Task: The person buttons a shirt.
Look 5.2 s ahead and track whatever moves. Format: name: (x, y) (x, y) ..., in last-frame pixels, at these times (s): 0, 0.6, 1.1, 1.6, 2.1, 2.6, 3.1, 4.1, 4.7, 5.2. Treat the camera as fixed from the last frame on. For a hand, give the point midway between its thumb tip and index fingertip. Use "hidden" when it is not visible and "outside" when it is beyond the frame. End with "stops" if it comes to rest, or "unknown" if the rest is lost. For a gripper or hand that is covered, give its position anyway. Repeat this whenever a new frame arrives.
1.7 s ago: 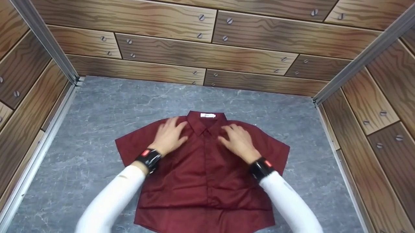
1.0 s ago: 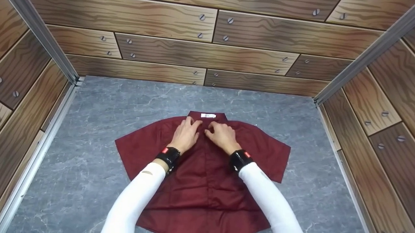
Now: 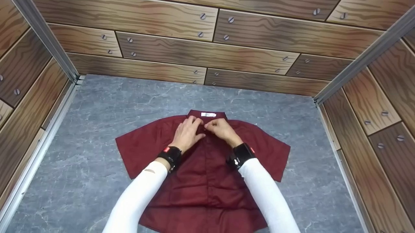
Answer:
right hand: (212, 131) (212, 133) (214, 131) (213, 131) (216, 128) (212, 134) (224, 134) (222, 133) stops

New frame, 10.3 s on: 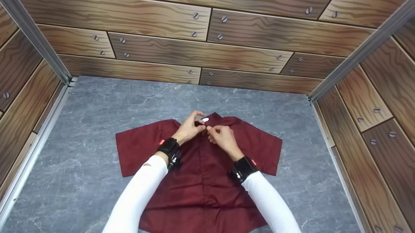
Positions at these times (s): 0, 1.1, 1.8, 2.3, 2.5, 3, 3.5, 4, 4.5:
left hand: (211, 125) (211, 125) (209, 127) (207, 123) (201, 124) (186, 133) unknown
right hand: (214, 133) (219, 124) (216, 129) (219, 123) (219, 121) (231, 136) (232, 132) (225, 132) (213, 141)

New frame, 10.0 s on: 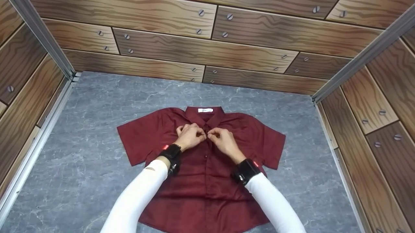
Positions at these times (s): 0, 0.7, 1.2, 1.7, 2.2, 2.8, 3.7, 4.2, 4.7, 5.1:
left hand: (211, 140) (210, 140) (211, 138) (211, 138) (210, 139) (211, 140) (210, 125) (205, 138) (199, 140) unknown

